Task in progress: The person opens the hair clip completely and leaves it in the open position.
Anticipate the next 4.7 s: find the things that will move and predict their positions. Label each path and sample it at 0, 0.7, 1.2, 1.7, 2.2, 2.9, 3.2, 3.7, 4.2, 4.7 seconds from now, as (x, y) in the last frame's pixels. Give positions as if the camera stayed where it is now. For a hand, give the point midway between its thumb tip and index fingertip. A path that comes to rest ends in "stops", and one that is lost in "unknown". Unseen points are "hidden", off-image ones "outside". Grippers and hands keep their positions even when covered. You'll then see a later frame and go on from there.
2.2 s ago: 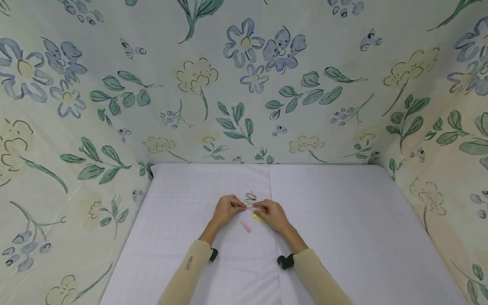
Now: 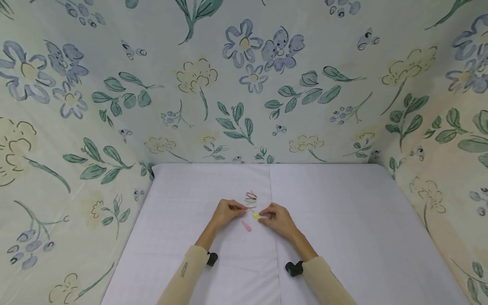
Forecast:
yellow hair clip: (257, 217) (255, 219) (254, 216) (253, 213) (251, 210) (251, 209) stops
right hand: (263, 219) (263, 219) (262, 217) (260, 216) (259, 212) (259, 209) stops

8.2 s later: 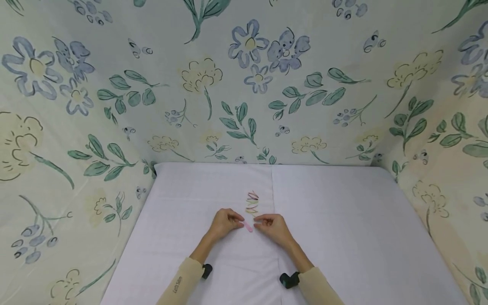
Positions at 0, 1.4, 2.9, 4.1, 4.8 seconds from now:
pink hair clip: (249, 227) (250, 225) (250, 218) stops

